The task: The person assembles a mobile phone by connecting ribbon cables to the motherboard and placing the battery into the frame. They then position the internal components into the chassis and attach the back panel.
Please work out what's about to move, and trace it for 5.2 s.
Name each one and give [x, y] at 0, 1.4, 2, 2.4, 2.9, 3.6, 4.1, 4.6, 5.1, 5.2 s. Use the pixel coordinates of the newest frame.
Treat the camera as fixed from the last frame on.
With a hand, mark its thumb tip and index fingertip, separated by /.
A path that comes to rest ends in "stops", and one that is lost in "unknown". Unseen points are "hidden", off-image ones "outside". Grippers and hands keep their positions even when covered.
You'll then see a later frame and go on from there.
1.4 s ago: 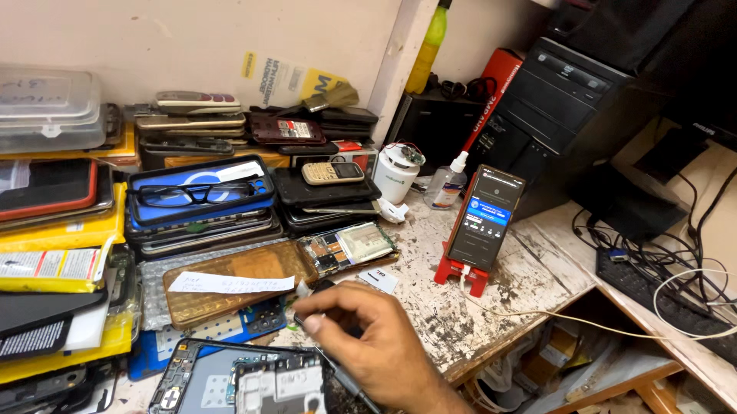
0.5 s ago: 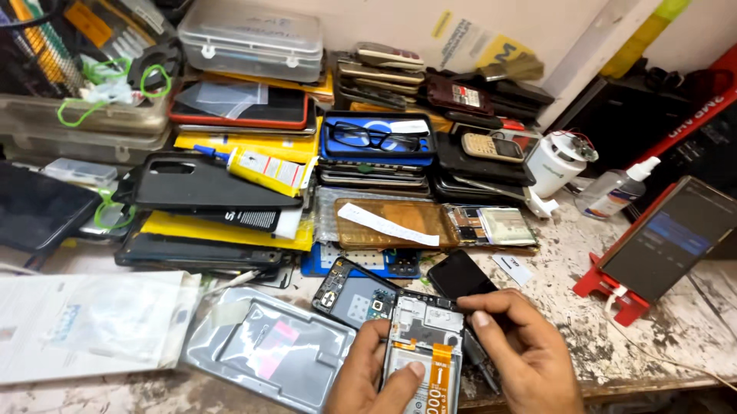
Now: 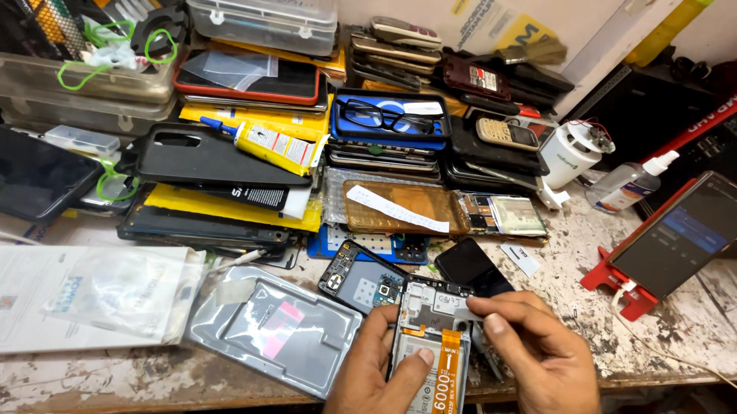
opened phone frame with battery and orange ribbon cable: [430, 354] [436, 370] [433, 369] [439, 370] [439, 370] [440, 375] [441, 376] [437, 373] stops
small grey sticker film: [466, 308] [442, 331] [437, 328] [435, 327] [439, 327] [436, 330] [438, 332] [449, 331] [441, 343] [442, 344]
left hand: [424, 352]/[420, 316] [436, 366]/[436, 325] [437, 369]/[428, 318] [440, 372]/[424, 319] [438, 366]/[436, 324] [439, 373]/[428, 320] [438, 376]/[428, 321] [434, 371]/[440, 330] [436, 379]/[443, 336] [436, 381]/[440, 340]
right hand: [489, 323]/[478, 304] [463, 338]/[453, 319] [456, 350]/[437, 322] [471, 336]/[446, 320] [474, 335]/[455, 319] [467, 339]/[445, 318] [470, 335]/[444, 325] [469, 336]/[458, 314] [471, 360]/[454, 336] [471, 357]/[458, 332]

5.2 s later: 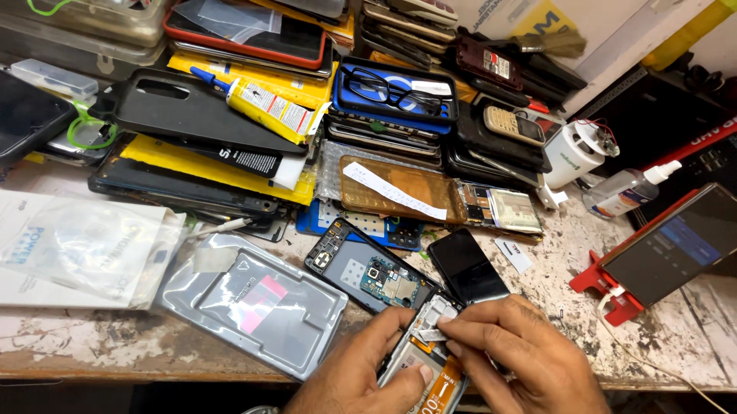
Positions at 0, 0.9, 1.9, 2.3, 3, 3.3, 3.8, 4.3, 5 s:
right hand: [460, 351]/[450, 324] [465, 353]/[446, 330] [450, 360]/[438, 330] [453, 365]/[440, 333] [461, 351]/[449, 324] [454, 367]/[437, 343] [463, 354]/[446, 329] [448, 352]/[441, 326] [448, 351]/[439, 326]

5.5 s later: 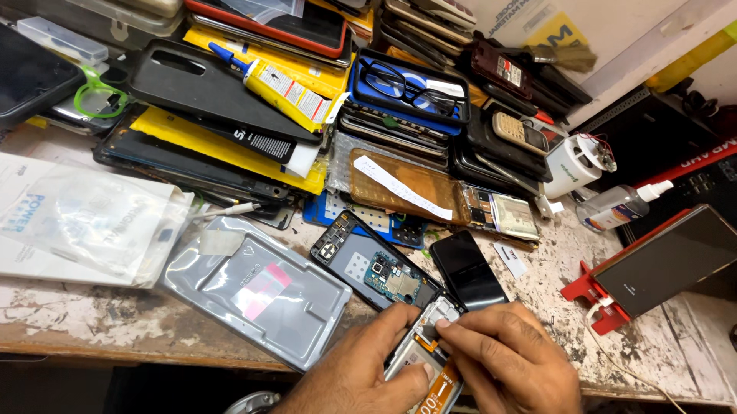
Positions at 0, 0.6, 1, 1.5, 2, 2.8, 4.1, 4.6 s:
opened phone frame with battery and orange ribbon cable: [421, 361] [423, 361] [421, 362] [419, 359] [420, 358] [415, 357] [171, 338] [133, 350]
left hand: [421, 373]/[425, 321] [420, 374]/[429, 328] [423, 374]/[424, 318] [422, 367]/[429, 309] [422, 366]/[417, 315] [424, 371]/[417, 320] [151, 337]/[132, 278] [106, 349]/[84, 278]
right hand: [446, 348]/[445, 322] [445, 336]/[447, 317] [455, 348]/[444, 323] [457, 381]/[441, 328] [455, 369]/[440, 322] [429, 342]/[431, 318] [493, 319]/[489, 299] [505, 262]/[509, 250]

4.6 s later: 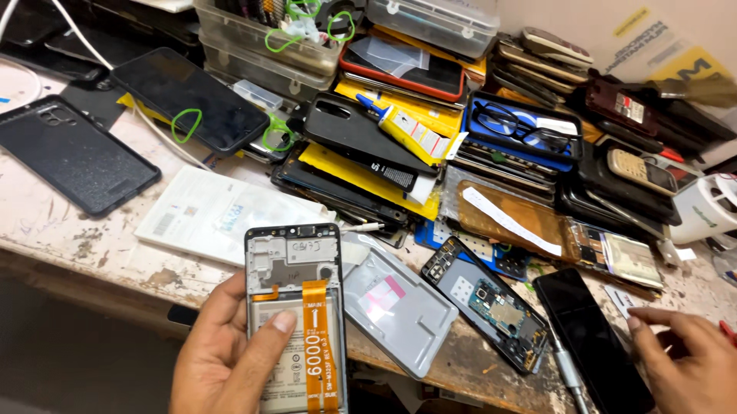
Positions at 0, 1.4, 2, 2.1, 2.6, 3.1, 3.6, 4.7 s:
opened phone frame with battery and orange ribbon cable: [296, 324] [326, 312] [414, 335] [420, 339] [428, 338] [423, 339] [427, 342] [427, 344]
piece of off-white masking tape: [355, 252] [363, 247] [462, 337] [468, 341] [460, 352] [454, 356] [457, 363] [459, 357]
tiny orange flex cable: hidden hidden [461, 339] [464, 342] [461, 355] hidden hidden hidden
left hand: [283, 318]/[271, 265] [306, 303]/[305, 267] [424, 339]/[434, 333] [433, 340]/[446, 337] [442, 359]/[441, 348] [442, 363]/[440, 352] [445, 374]/[443, 357] [439, 367]/[445, 356]
right hand: [625, 316]/[629, 304] [371, 254]/[378, 248] [456, 350]/[470, 348] [460, 359]/[477, 352] [462, 368]/[476, 366] [462, 365]/[480, 358] [464, 374]/[477, 365] [464, 366]/[479, 357]

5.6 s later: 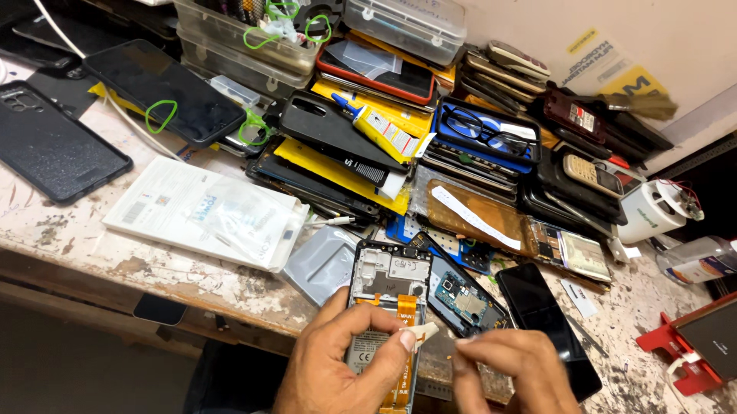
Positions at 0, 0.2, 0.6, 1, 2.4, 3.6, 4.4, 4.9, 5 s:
left hand: [404, 340]/[399, 331] [404, 344]/[403, 334] [405, 346]/[402, 338] [404, 345]/[398, 337] [410, 354]/[405, 344] [403, 349]/[401, 343] [404, 341]/[398, 340] [402, 334]/[396, 330] [403, 335]/[397, 332]
right hand: [454, 346]/[468, 337] [426, 349]/[440, 334] [423, 349]/[432, 340] [420, 349]/[431, 346] [420, 346]/[462, 356] [448, 360]/[473, 365] [443, 368]/[460, 370] [436, 355]/[453, 334] [420, 359]/[439, 339]

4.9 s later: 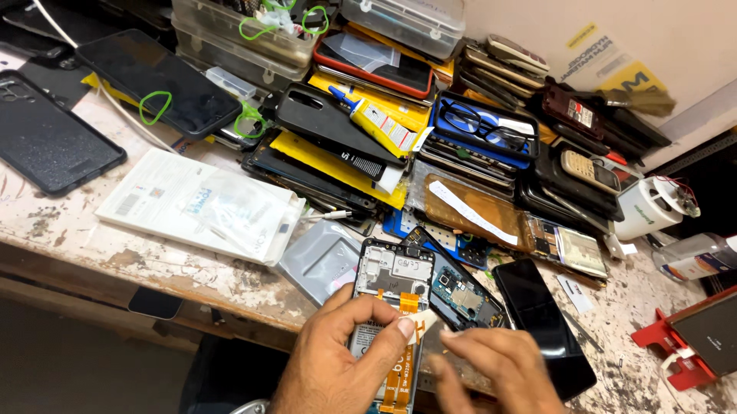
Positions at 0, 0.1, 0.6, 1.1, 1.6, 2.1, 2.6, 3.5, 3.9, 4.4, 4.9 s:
opened phone frame with battery and orange ribbon cable: [389, 322] [391, 324] [394, 327] [393, 328] [391, 329] [377, 312] [186, 121] [205, 131] [199, 121] [361, 388] outside
piece of off-white masking tape: [421, 322] [423, 323] [416, 330] [418, 334] [417, 336] [411, 321] [223, 140] [243, 136] [238, 173] stops
tiny orange flex cable: [420, 327] [422, 326] [421, 330] [430, 334] [433, 333] [451, 322] [456, 318] [447, 327] [445, 325] [472, 373] outside
left hand: [405, 326]/[398, 323] [406, 328]/[399, 325] [408, 333]/[406, 329] [408, 334]/[406, 332] [406, 335]/[402, 332] [394, 315]/[385, 309] [214, 132]/[208, 132] [226, 131]/[220, 127] [206, 122]/[228, 80] [348, 401]/[375, 329] outside
right hand: [437, 349]/[455, 328] [422, 352]/[441, 332] [427, 341]/[435, 332] [444, 336]/[447, 332] [448, 334]/[448, 330] [466, 329]/[465, 323] [470, 319]/[471, 318] [463, 329]/[463, 327] [459, 328]/[460, 325] [492, 378]/[489, 372] outside

